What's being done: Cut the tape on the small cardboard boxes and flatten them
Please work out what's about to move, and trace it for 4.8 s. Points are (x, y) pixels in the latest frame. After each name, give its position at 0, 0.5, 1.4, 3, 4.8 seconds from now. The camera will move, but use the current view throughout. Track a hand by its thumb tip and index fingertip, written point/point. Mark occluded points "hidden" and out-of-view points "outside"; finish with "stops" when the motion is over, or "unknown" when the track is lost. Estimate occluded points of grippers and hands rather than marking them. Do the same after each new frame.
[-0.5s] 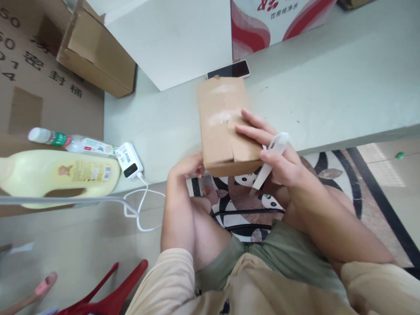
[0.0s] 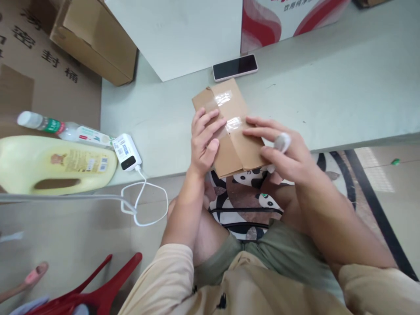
small brown cardboard box: (228, 128) (237, 128) (234, 127) (237, 127) (239, 126)
white utility knife: (278, 149) (322, 131) (277, 147) hidden hidden
left hand: (221, 146)/(226, 124) (225, 140)/(231, 123) (225, 132)/(229, 121) (221, 140)/(229, 122) (221, 143)/(228, 123)
right hand: (256, 148)/(242, 135) (355, 134)/(310, 104) (268, 151)/(267, 142) unknown

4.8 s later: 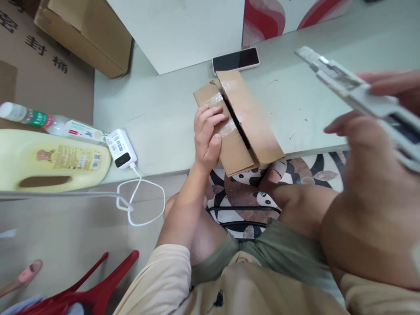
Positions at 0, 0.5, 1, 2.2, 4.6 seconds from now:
small brown cardboard box: (239, 123) (212, 121) (220, 116) (223, 101) (222, 115)
left hand: (220, 140)/(227, 119) (188, 130)/(190, 118) (185, 125)/(183, 118) (175, 117)/(184, 115) (174, 111)/(181, 112)

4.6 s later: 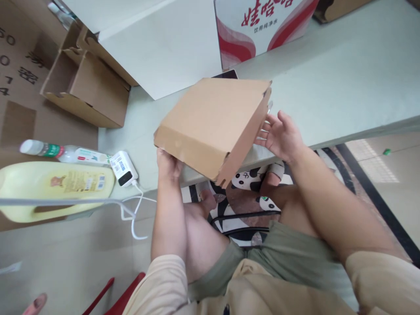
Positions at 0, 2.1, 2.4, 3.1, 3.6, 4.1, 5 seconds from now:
small brown cardboard box: (215, 127) (354, 3) stops
small brown cardboard box: (87, 89) (87, 89) (87, 89) (87, 89) (87, 89) (111, 94) (154, 110)
white utility knife: (270, 106) (270, 106) (270, 106) (186, 103) (78, 98) (128, 95) (175, 104)
left hand: (168, 132)/(175, 131) (174, 138)/(182, 139) (171, 143)/(180, 143) (136, 151)/(147, 150) (132, 148)/(139, 148) (134, 144)/(142, 146) (100, 166)/(110, 165)
right hand: (276, 112)/(253, 117) (335, 96)/(332, 109) (300, 119)/(302, 129) (177, 116)/(176, 106) (82, 114)/(64, 97) (121, 106)/(116, 105) (152, 117)/(150, 107)

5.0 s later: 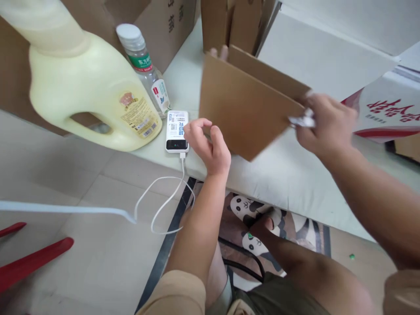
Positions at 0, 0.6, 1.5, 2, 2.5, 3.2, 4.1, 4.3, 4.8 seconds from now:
small brown cardboard box: (249, 101) (325, 176) (300, 172) (291, 145) (307, 149) (309, 157) (313, 157) (313, 157) (267, 172)
white utility knife: (302, 121) (408, 232) (384, 220) (356, 211) (372, 226) (382, 224) (378, 225) (371, 217) (353, 240)
left hand: (211, 123)/(211, 126) (315, 156)/(315, 157) (316, 161)/(307, 152) (275, 133)/(274, 128) (275, 151)/(274, 155) (291, 177)/(280, 180) (308, 172)/(311, 150) (310, 169)/(306, 154) (297, 145)/(288, 128)
right hand: (292, 118)/(292, 107) (419, 222)/(376, 194) (380, 211)/(363, 192) (350, 205)/(362, 180) (367, 220)/(409, 192) (385, 220)/(346, 188) (372, 218)/(351, 192) (369, 208)/(358, 181) (343, 237)/(324, 218)

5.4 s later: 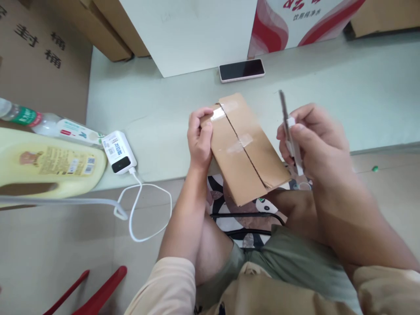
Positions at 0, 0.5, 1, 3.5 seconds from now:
white utility knife: (293, 142) (320, 138) (299, 109) hidden
left hand: (208, 122)/(212, 113) (213, 128)/(218, 117) (222, 122)/(221, 116) (217, 128)/(221, 118)
right hand: (285, 122)/(293, 123) (283, 121)/(284, 104) (237, 113)/(243, 108) unknown

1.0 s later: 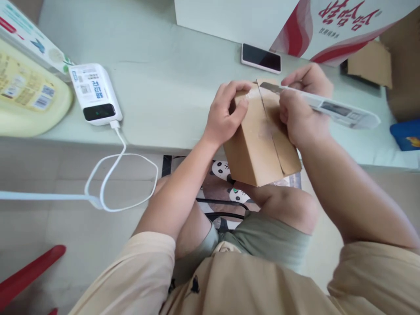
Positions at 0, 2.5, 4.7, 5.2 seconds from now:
small brown cardboard box: (261, 136) (258, 135) (236, 126) (250, 116)
white utility knife: (325, 106) hidden (295, 125) (295, 125)
left hand: (253, 96)/(249, 92) (247, 100)/(248, 93) (217, 90)/(205, 76) (225, 78)/(231, 99)

